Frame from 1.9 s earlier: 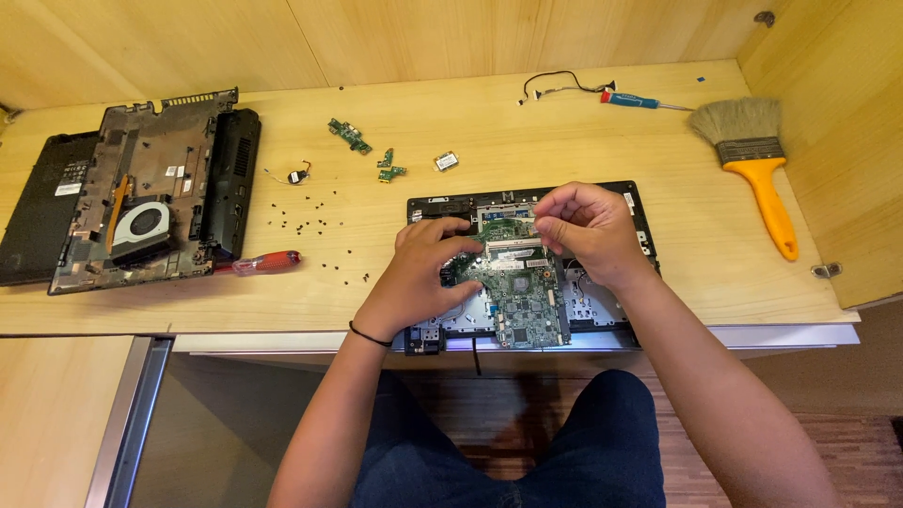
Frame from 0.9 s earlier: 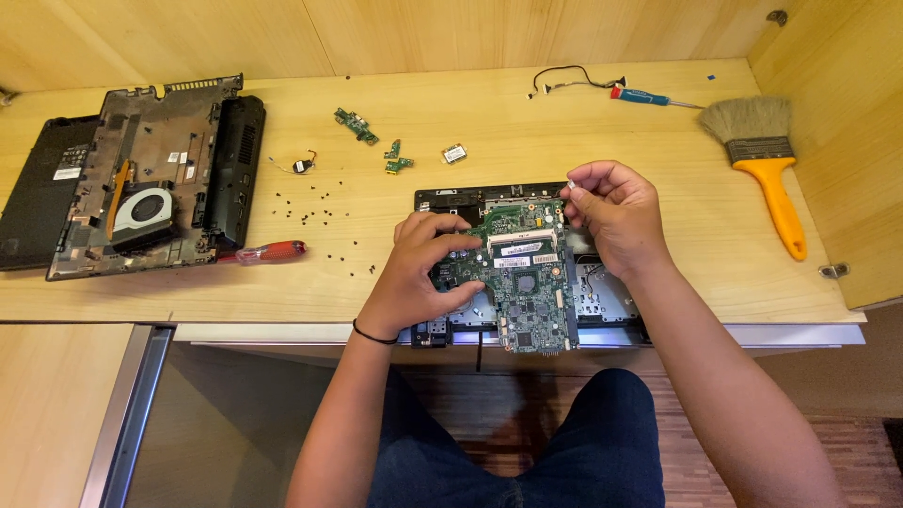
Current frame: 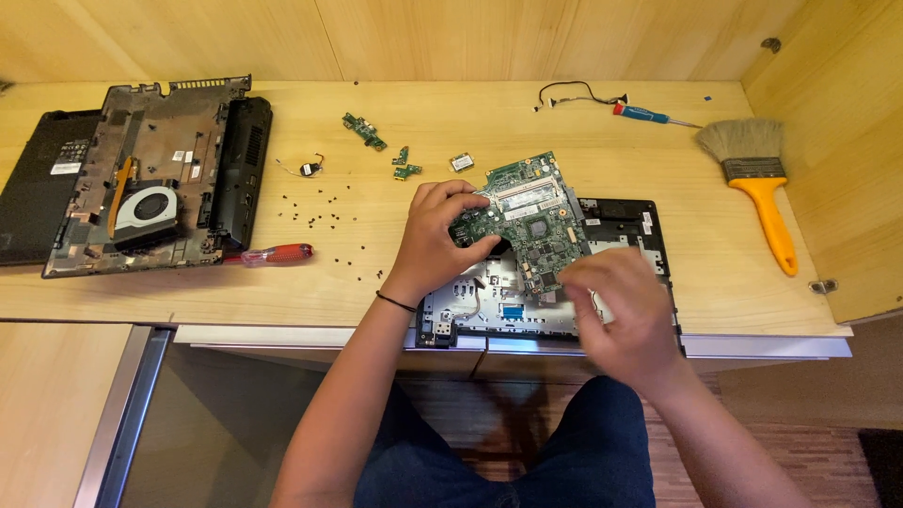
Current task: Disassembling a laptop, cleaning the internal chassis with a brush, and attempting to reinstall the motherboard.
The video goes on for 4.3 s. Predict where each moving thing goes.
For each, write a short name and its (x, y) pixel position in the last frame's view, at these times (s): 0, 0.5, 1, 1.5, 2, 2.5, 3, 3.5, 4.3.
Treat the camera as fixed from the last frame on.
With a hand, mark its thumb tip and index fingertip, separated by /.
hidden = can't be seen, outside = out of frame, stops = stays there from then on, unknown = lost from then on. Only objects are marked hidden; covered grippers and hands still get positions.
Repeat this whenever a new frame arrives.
green laptop motherboard: (529, 224) (547, 247) (527, 259) (525, 261) (537, 276) (534, 274) (531, 274) (530, 268) (530, 276)
black laptop chassis with silver metal plate: (547, 277) (547, 277) (547, 277) (547, 277) (564, 279) stops
left hand: (497, 239)/(489, 203) (506, 258)/(504, 211) (464, 268)/(471, 230) (460, 267)/(461, 222) (460, 302)/(460, 253) (457, 290)/(456, 246) (456, 285)/(457, 249) (453, 279)/(456, 245) (457, 291)/(453, 246)
right hand: (570, 288)/(555, 279) (600, 258)/(600, 224) (578, 279)/(570, 252) (571, 285)/(567, 257) (574, 341)/(580, 298) (565, 337)/(570, 307) (567, 333)/(570, 309) (567, 328)/(573, 305) (572, 337)/(579, 315)

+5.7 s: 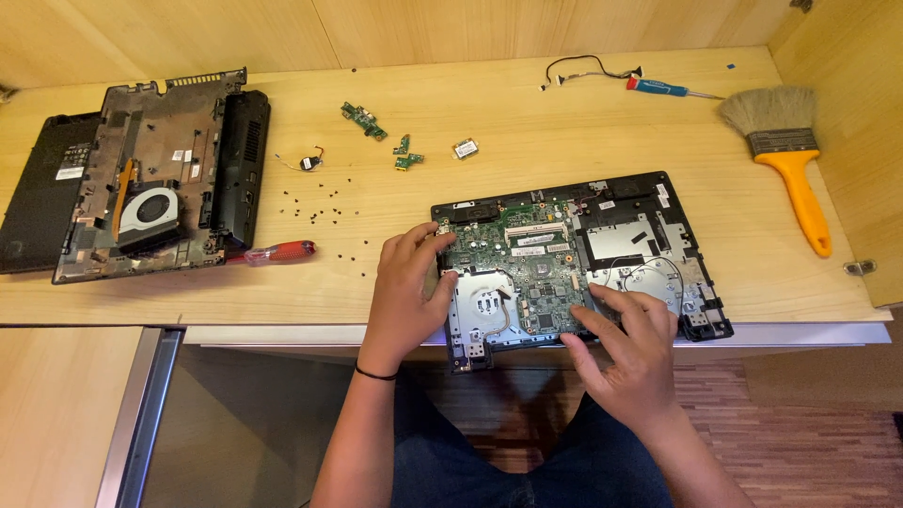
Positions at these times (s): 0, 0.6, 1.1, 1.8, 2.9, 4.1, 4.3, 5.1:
left hand: (451, 275)/(455, 240) (463, 283)/(454, 259) (461, 281)/(452, 257) (467, 284)/(455, 254) (465, 272)/(455, 246) (472, 273)/(470, 235) (474, 273)/(473, 241) (489, 293)/(490, 278)
right hand: (564, 332)/(573, 311) (577, 330)/(581, 314) (579, 327)/(582, 307) (582, 205)/(580, 201) (587, 211)/(579, 205) (567, 294)/(566, 225) (554, 345)/(542, 286) (558, 319)/(545, 293)

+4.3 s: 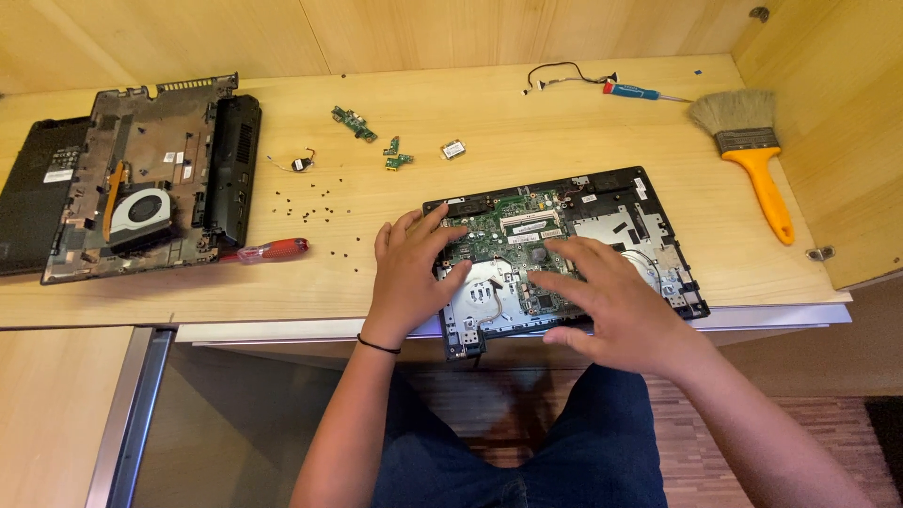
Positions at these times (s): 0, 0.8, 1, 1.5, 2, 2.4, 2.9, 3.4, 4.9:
left hand: (465, 265)/(463, 234) (481, 282)/(481, 267) (511, 304)/(507, 294) (493, 286)/(491, 288) (498, 299)/(501, 297) (497, 292)/(497, 291) (495, 284)/(495, 280) (499, 300)/(509, 292) (451, 262)/(463, 234)
right hand: (545, 330)/(531, 274) (548, 304)/(534, 280) (549, 303)/(534, 281) (546, 311)/(535, 286) (545, 312)/(534, 285) (546, 314)/(535, 288) (553, 312)/(536, 292) (567, 281)/(554, 273) (549, 312)/(549, 265)

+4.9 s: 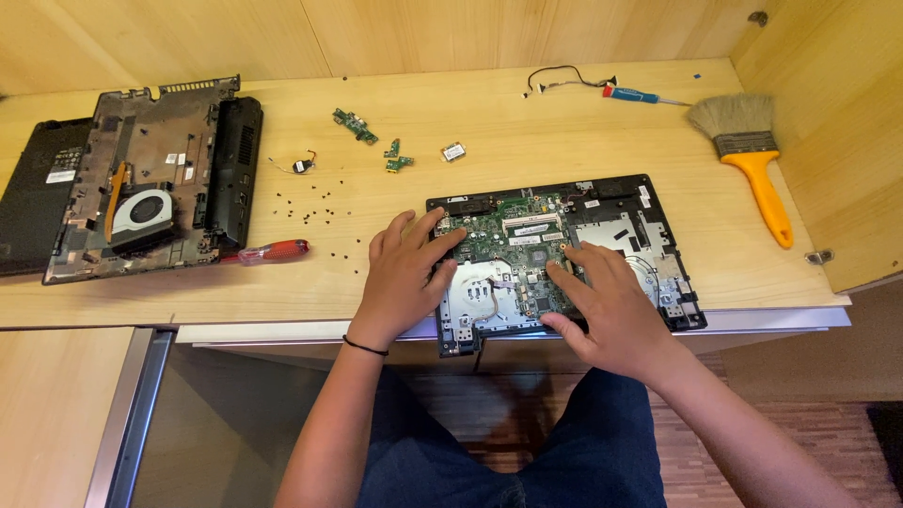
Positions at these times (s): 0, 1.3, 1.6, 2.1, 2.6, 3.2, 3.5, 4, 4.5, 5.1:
left hand: (450, 265)/(462, 237) (534, 323)/(539, 311) (541, 323)/(539, 300) (538, 317)/(546, 298) (537, 320)/(549, 300) (461, 275)/(464, 225) (457, 265)/(462, 233) (453, 263)/(462, 232) (459, 288)/(462, 254) (454, 286)/(455, 258)
right hand: (547, 315)/(547, 269) (610, 327)/(599, 311) (606, 325)/(600, 301) (611, 325)/(605, 307) (611, 325)/(605, 308) (608, 326)/(606, 306) (575, 325)/(575, 296) (596, 314)/(588, 300) (600, 321)/(598, 307) (593, 313)/(590, 307)

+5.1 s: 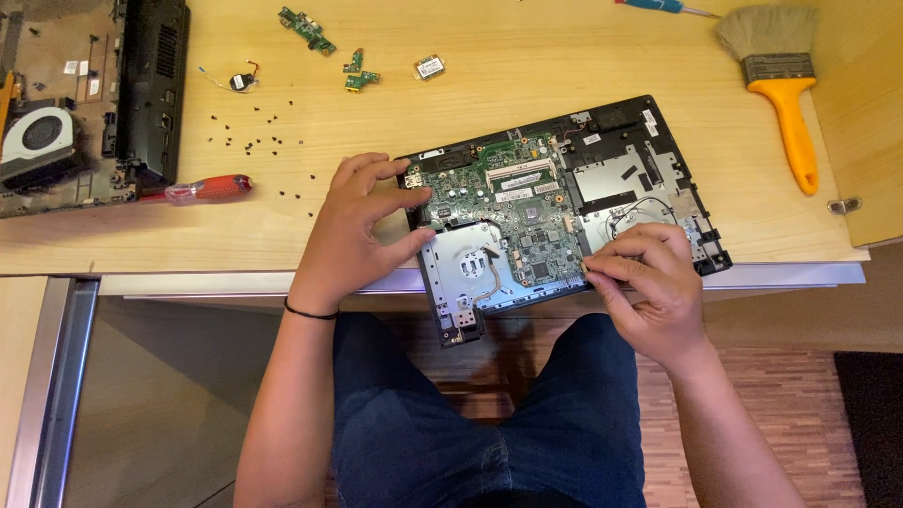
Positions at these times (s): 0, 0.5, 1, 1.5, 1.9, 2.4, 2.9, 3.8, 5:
left hand: (428, 232)/(428, 199) (428, 234)/(423, 208) (424, 235)/(421, 209) (425, 236)/(422, 207) (425, 236)/(435, 199) (430, 236)/(433, 206) (420, 244)/(421, 174) (422, 229)/(405, 181) (506, 267)/(501, 269)
right hand: (588, 268)/(585, 261) (586, 267)/(583, 264) (582, 266)/(579, 263) (606, 267)/(600, 259) (611, 270)/(593, 270) (591, 275)/(587, 262) (526, 291)/(554, 228) (522, 278)/(532, 224) (535, 271)/(541, 229)

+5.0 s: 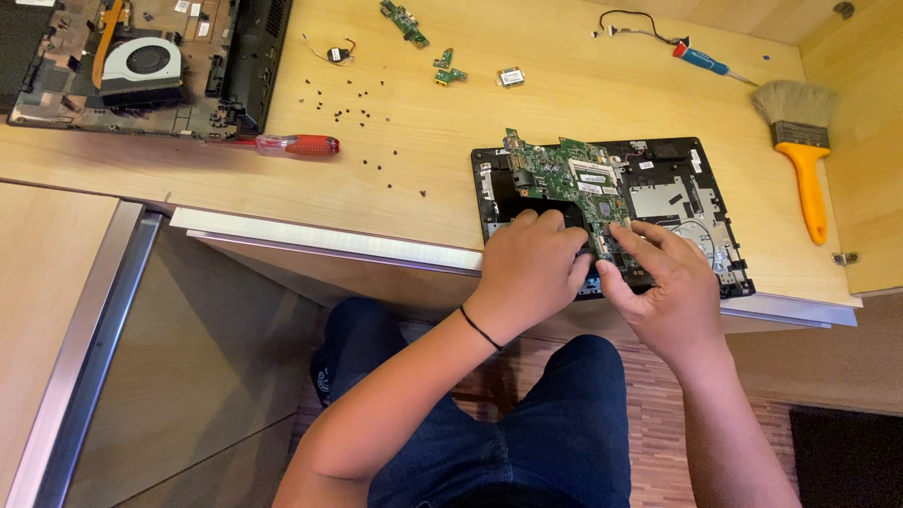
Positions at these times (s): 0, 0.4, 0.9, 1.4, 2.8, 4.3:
left hand: (576, 258)/(569, 259) (567, 246)/(557, 248) (531, 240)/(525, 244) (537, 234)/(535, 227) (510, 215)/(520, 181) (549, 268)/(549, 240)
right hand: (599, 265)/(611, 228) (596, 265)/(610, 228) (590, 268)/(605, 231) (581, 277)/(597, 241) (573, 269)/(588, 236) (575, 271)/(588, 242)

